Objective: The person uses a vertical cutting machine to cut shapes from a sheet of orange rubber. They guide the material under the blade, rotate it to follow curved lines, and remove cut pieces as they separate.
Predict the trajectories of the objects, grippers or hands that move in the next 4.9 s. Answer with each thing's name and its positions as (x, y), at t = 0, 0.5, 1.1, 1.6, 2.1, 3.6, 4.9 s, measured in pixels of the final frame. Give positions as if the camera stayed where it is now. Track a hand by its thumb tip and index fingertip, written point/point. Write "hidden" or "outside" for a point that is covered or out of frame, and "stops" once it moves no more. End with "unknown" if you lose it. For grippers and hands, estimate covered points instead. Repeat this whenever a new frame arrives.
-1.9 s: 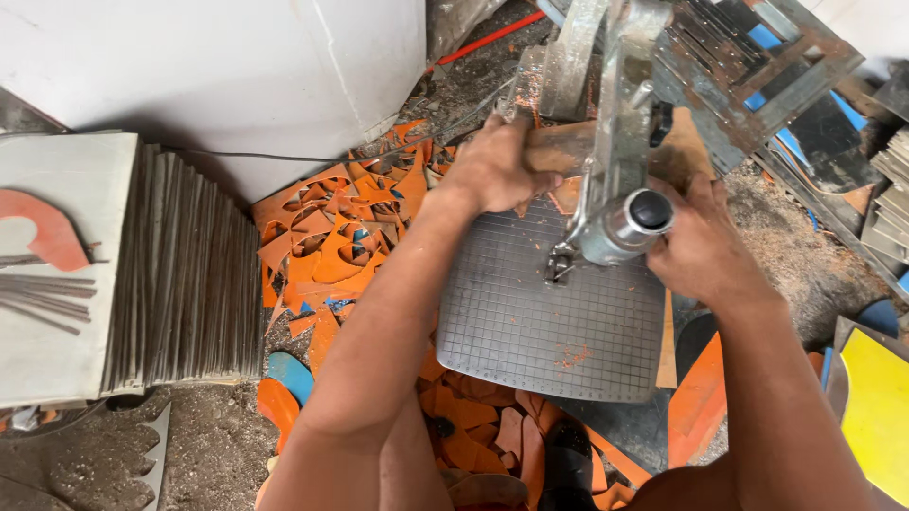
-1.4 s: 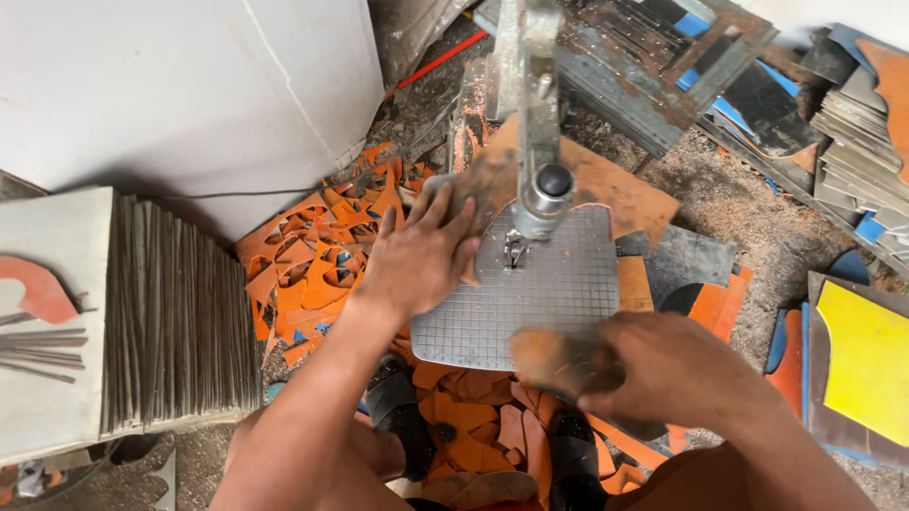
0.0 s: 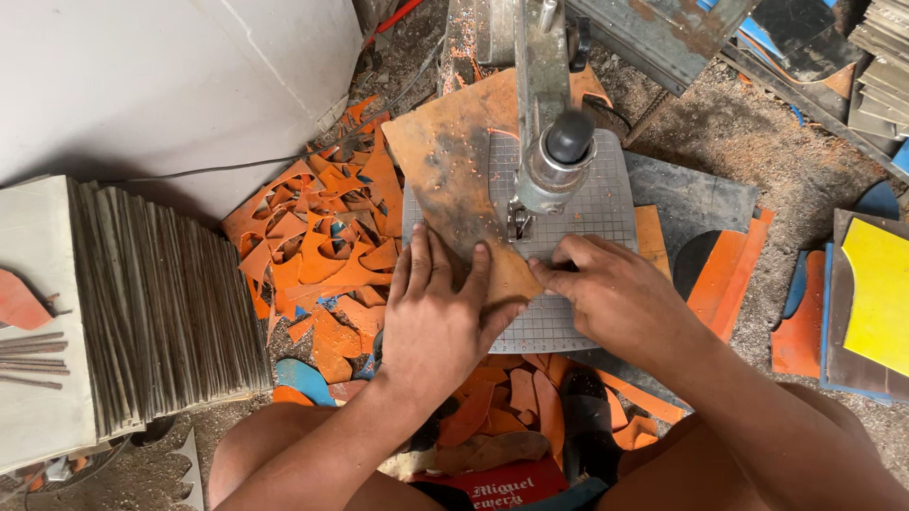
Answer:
stained orange rubber sheet with jagged cutouts: (454, 163) (456, 141) (393, 130) (327, 58) (488, 158) (489, 149) (496, 140)
left hand: (523, 310)/(480, 247) (462, 265)/(445, 186) (368, 201)/(354, 181) (298, 136)/(295, 131) (482, 281)/(446, 229) (507, 300)/(493, 227) (499, 275)/(500, 204)
right hand: (581, 299)/(535, 268) (523, 340)/(505, 306) (531, 334)/(532, 323) (542, 343)/(543, 329) (551, 333)/(540, 284) (560, 292)/(542, 273) (538, 273)/(548, 264)

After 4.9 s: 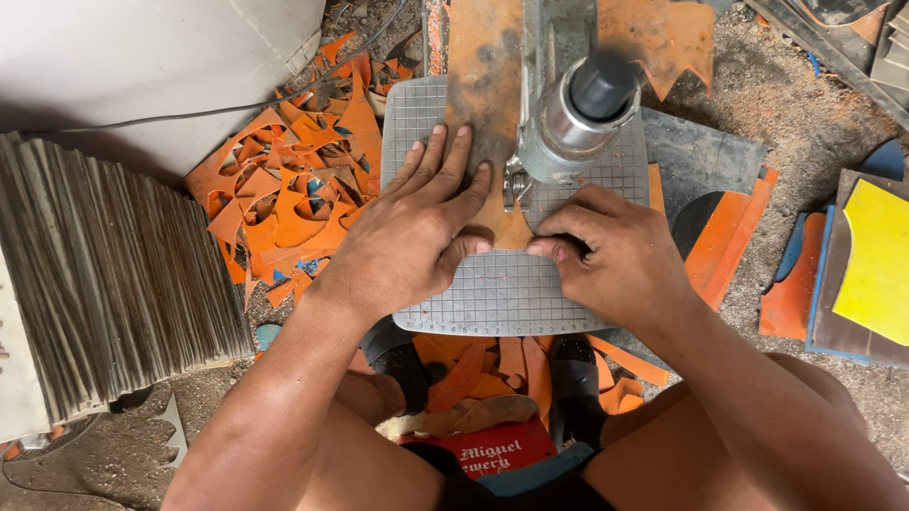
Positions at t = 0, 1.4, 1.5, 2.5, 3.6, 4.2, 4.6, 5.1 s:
stained orange rubber sheet with jagged cutouts: (486, 85) (447, 81) (436, 82) (376, 93) (365, 95) (275, 242) (419, 398) (445, 396)
left hand: (487, 249)/(490, 166) (473, 247)/(475, 176) (460, 252)/(475, 192) (471, 254)/(474, 195) (479, 235)/(473, 174) (490, 282)/(457, 208) (513, 424)/(478, 317) (513, 493)/(467, 369)
right hand: (531, 246)/(543, 236) (558, 201)/(550, 192) (562, 194)/(548, 187) (566, 155)/(577, 127) (585, 123)/(589, 123) (563, 216)/(565, 197) (592, 294)/(564, 273) (586, 273)/(561, 257)

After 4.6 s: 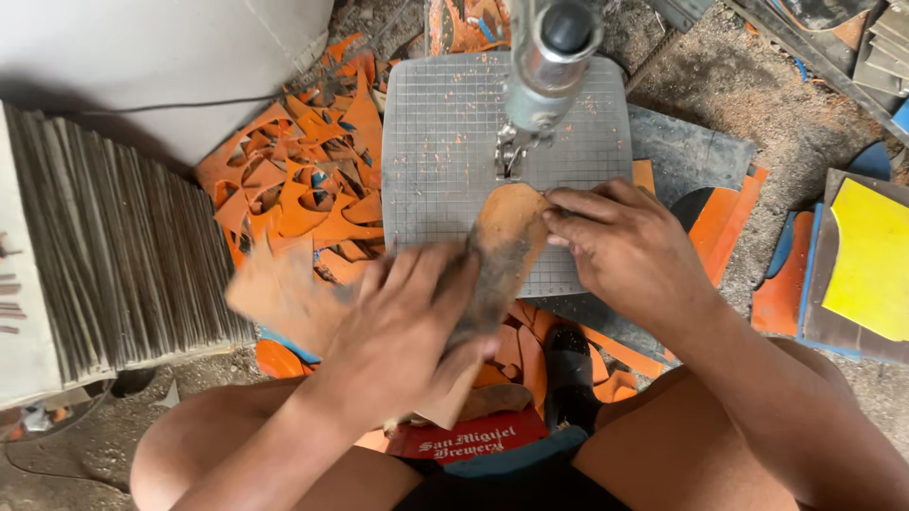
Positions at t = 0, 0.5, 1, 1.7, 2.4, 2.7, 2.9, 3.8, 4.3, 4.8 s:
stained orange rubber sheet with jagged cutouts: (412, 334) (436, 335) (432, 324) (416, 301) (413, 284) (414, 279) (414, 272) (409, 254) (408, 245) (430, 250)
left hand: (497, 354)/(466, 258) (497, 420)/(456, 310) (482, 398)/(451, 297) (454, 359)/(443, 276) (455, 340)/(446, 258) (458, 333)/(450, 251) (460, 324)/(449, 246) (454, 289)/(451, 220) (455, 274)/(452, 205) (482, 273)/(464, 207)
right hand: (572, 244)/(546, 223) (567, 227)/(544, 211) (561, 220)/(539, 203) (545, 200)/(542, 195) (544, 178)/(542, 171) (543, 172)/(543, 166) (541, 164)/(543, 156) (545, 124)/(546, 124) (568, 103)/(578, 97) (581, 87)/(588, 90)

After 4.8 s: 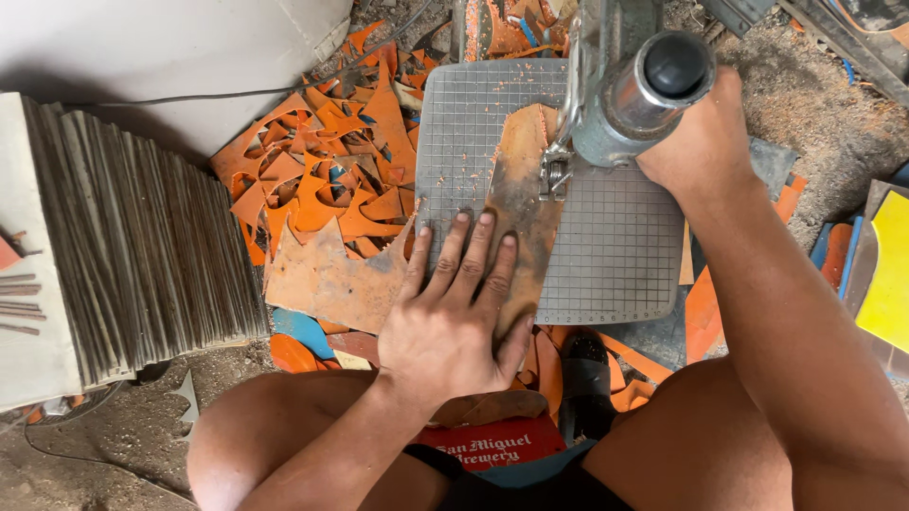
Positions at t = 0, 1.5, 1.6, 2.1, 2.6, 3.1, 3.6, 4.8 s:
stained orange rubber sheet with jagged cutouts: (462, 277) (494, 263) (494, 260) (510, 250) (509, 242) (508, 236) (516, 234) (534, 225)
left hand: (522, 311)/(504, 239) (557, 280)/(524, 210) (558, 276)/(523, 206) (524, 320)/(491, 213) (515, 282)/(484, 201) (498, 259)/(479, 208) (511, 247)/(485, 200) (516, 256)/(495, 196)
right hand: (630, 105)/(638, 108) (574, 350)/(609, 299) (578, 349)/(603, 284) (562, 349)/(605, 282) (556, 328)/(584, 248) (562, 316)/(613, 287) (580, 289)/(632, 263) (616, 248)/(650, 214)

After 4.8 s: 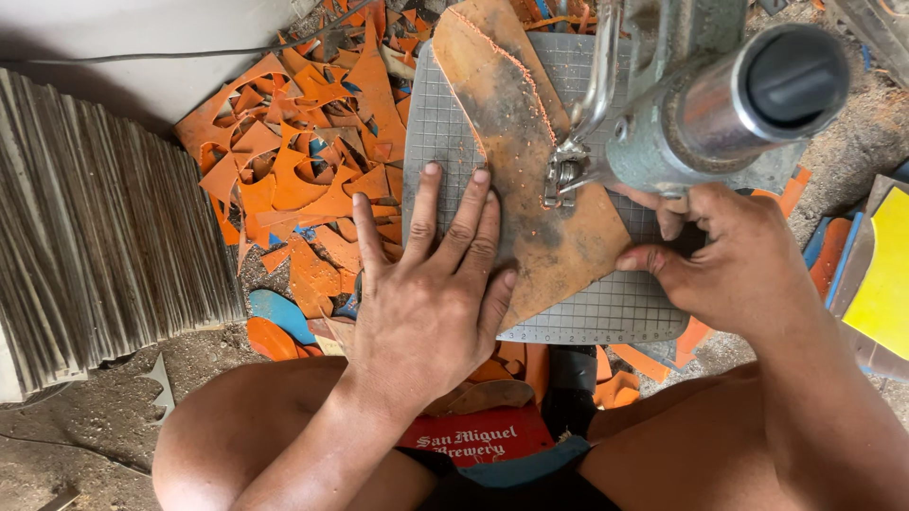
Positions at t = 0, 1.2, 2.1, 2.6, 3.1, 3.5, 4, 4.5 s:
stained orange rubber sheet with jagged cutouts: (533, 234) (563, 250) (584, 246) (593, 212) (595, 197) (588, 191) (581, 184) (581, 170)
left hand: (511, 274)/(489, 202) (531, 281)/(502, 210) (550, 270)/(510, 214) (495, 228)/(422, 163) (499, 241)/(446, 149) (510, 278)/(455, 166) (504, 268)/(472, 201) (506, 249)/(476, 175)
right hand: (622, 260)/(663, 226) (678, 168)/(670, 149) (606, 279)/(625, 240) (553, 317)/(602, 259) (591, 291)/(618, 233) (600, 302)/(616, 210) (607, 279)/(617, 192) (606, 259)/(623, 163)

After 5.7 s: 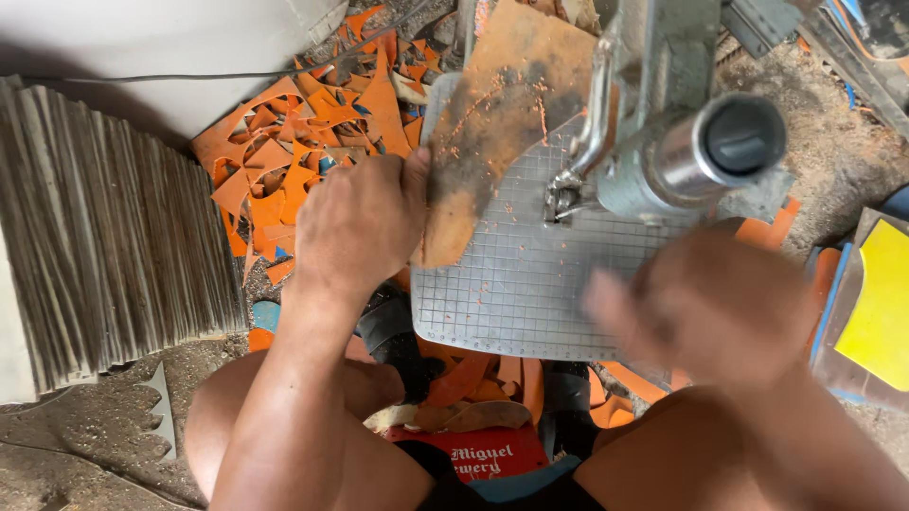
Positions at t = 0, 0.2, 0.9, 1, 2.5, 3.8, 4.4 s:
stained orange rubber sheet with jagged cutouts: (518, 78) (512, 44) (307, 139) (298, 155) stops
broad orange rubber sheet with gray patch: hidden hidden (691, 260) (691, 260) (683, 366) (493, 352) (437, 278)
curved stained orange rubber cutout: (472, 168) (490, 156) hidden hidden hidden hidden hidden
left hand: (430, 154)/(399, 198) (431, 133)/(418, 182) (303, 210)/(275, 208) (339, 236)/(312, 236) outside/(459, 464) (448, 395)/(442, 375) (362, 263)/(347, 252)
right hand: (577, 287)/(632, 283) (425, 386)/(459, 258) (625, 440)/(613, 443) (635, 349)/(636, 346) (799, 440)/(786, 385) (650, 330)/(647, 299) (568, 360)/(642, 317)

